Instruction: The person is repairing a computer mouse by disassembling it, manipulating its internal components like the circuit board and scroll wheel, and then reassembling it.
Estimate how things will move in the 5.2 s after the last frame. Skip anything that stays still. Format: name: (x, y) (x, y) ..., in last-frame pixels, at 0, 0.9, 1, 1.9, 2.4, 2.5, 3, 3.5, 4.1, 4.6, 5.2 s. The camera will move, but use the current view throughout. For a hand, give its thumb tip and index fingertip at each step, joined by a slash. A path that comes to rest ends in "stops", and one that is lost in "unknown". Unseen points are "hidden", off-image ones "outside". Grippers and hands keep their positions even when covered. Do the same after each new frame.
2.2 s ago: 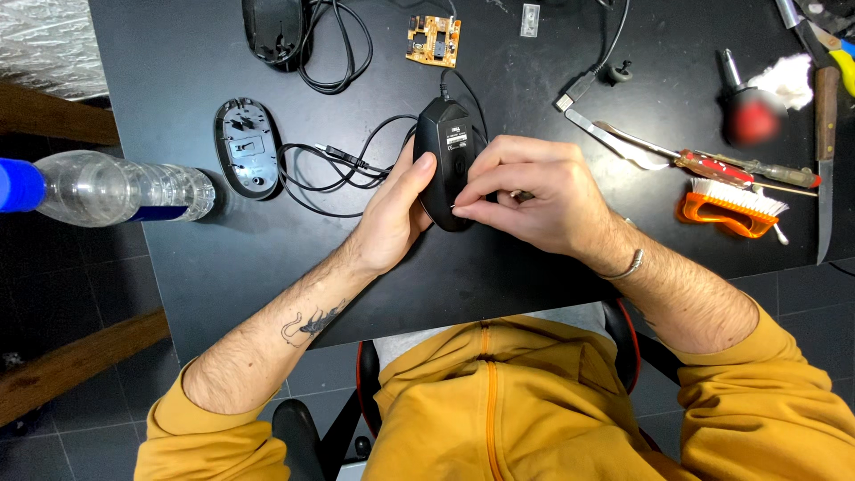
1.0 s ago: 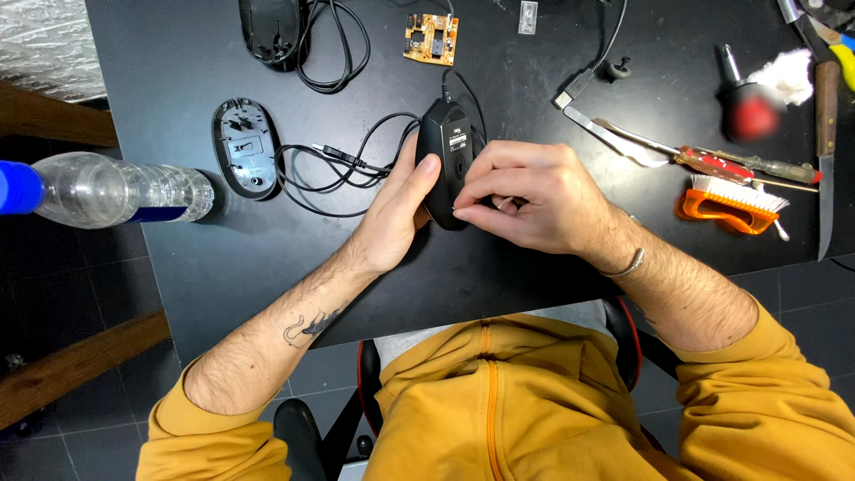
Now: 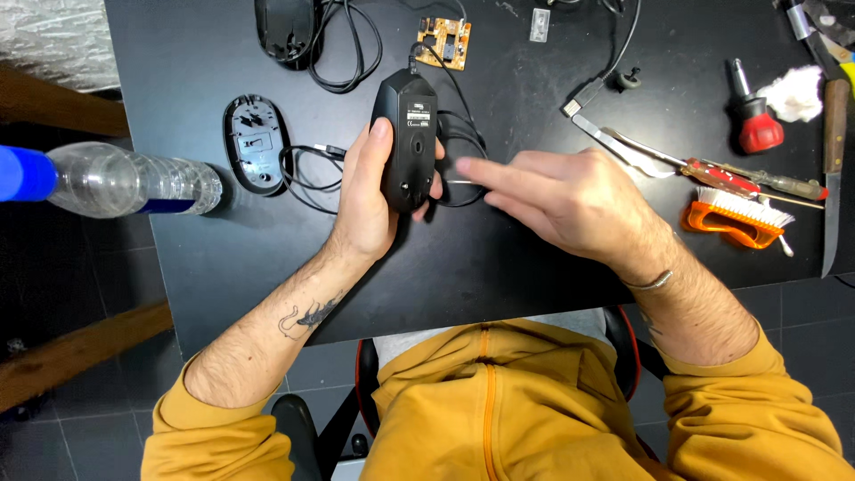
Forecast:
blue and amber handled screwdriver: (478, 184) (478, 199) (477, 199) (490, 198) (492, 196) (491, 196) (491, 195) (492, 194) (492, 190) (492, 197) (487, 202)
left hand: (383, 122)/(419, 133) (390, 119)/(418, 126) (391, 120)/(419, 127) (409, 131)/(422, 122) (416, 130)/(422, 110) (417, 131)/(421, 109) (423, 137)/(425, 114) (422, 136)/(425, 115) (420, 137)/(424, 112) (422, 138)/(424, 115) (428, 144)/(429, 115)
right hand: (496, 187)/(462, 162) (481, 197)/(484, 206) (480, 196)/(483, 206) (488, 198)/(492, 188) (476, 210)/(499, 174) (488, 191)/(506, 184) (488, 196)/(504, 183) (482, 201)/(506, 181) (478, 203)/(510, 177) (485, 196)/(513, 187) (485, 203)/(497, 192)

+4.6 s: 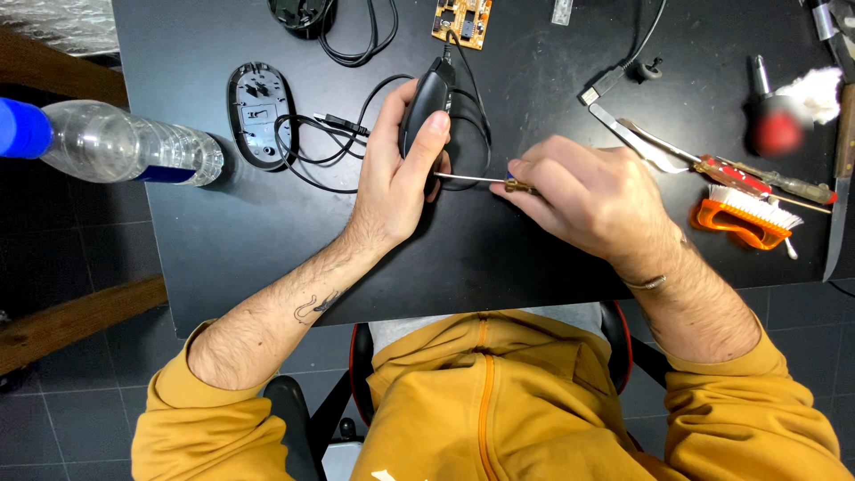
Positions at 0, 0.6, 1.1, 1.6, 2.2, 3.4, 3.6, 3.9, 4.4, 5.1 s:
black wired computer mouse: (427, 119) (432, 124) (447, 132) (439, 146) (440, 150) (451, 163) (452, 170) (454, 156) (456, 178) (453, 172)
blue and amber handled screwdriver: (506, 183) (501, 188) (513, 206) (511, 223) (511, 234) (494, 240) (517, 255) (506, 241) (513, 252) (506, 246)
left hand: (440, 117)/(441, 94) (445, 124)/(446, 95) (464, 149)/(449, 87) (449, 146)/(456, 86) (455, 157)/(460, 88) (459, 180)/(464, 111) (461, 193)/(467, 116) (466, 165)/(472, 101) (469, 197)/(468, 122) (466, 182)/(468, 119)
right hand: (499, 183)/(529, 174) (499, 189)/(513, 178) (497, 219)/(508, 227) (531, 213)/(474, 212) (499, 253)/(507, 215) (499, 258)/(475, 230) (512, 246)/(476, 238) (501, 254)/(504, 241) (508, 258)/(482, 241) (500, 257)/(480, 239)

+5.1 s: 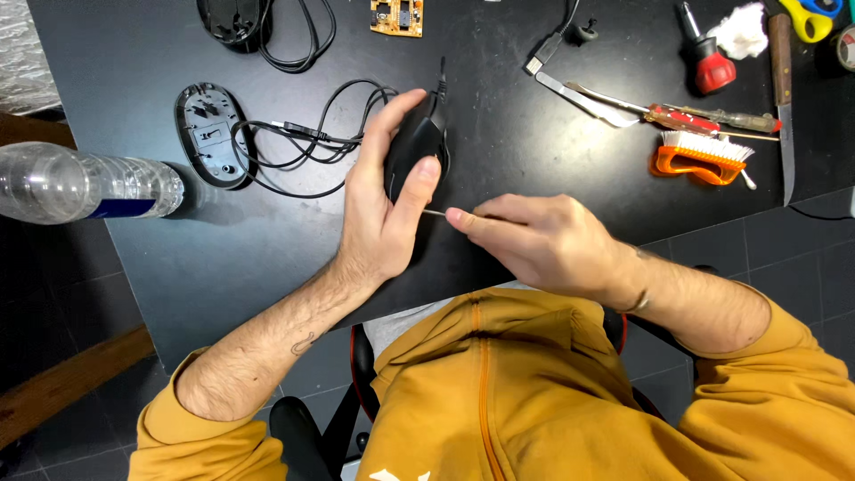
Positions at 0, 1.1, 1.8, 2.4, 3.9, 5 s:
black wired computer mouse: (414, 152) (419, 158) (416, 156) (395, 132) (412, 150) (383, 128)
blue and amber handled screwdriver: (481, 219) (493, 231) (487, 231) (486, 195) (499, 197) (619, 163)
left hand: (428, 159)/(419, 98) (432, 169)/(419, 103) (429, 166)/(420, 97) (373, 107)/(408, 104) (420, 158)/(417, 93) (346, 107)/(410, 101)
right hand: (477, 231)/(454, 216) (472, 248)/(450, 223) (477, 246)/(448, 214) (494, 208)/(494, 198) (486, 207)/(475, 192) (598, 168)/(605, 151)

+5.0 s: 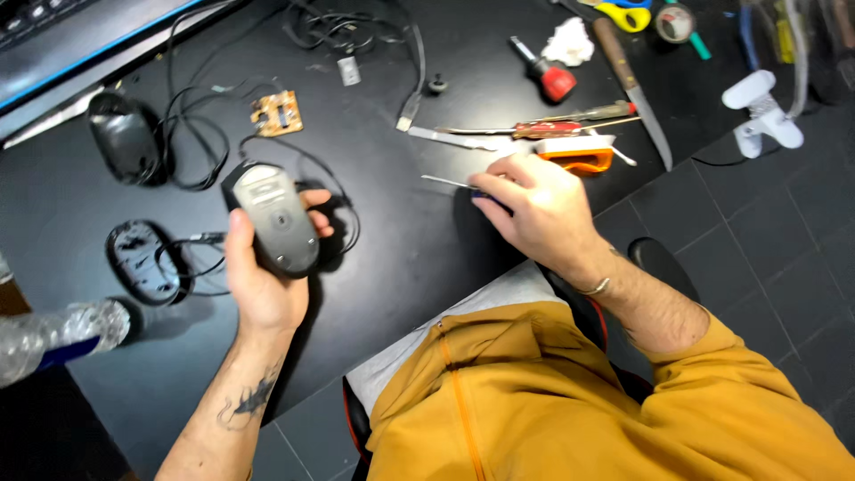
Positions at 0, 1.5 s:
black wired computer mouse: (274, 219) (290, 213)
left hand: (232, 214)/(295, 189) (254, 204)/(304, 183)
right hand: (477, 194)/(476, 179) (609, 114)/(614, 113)

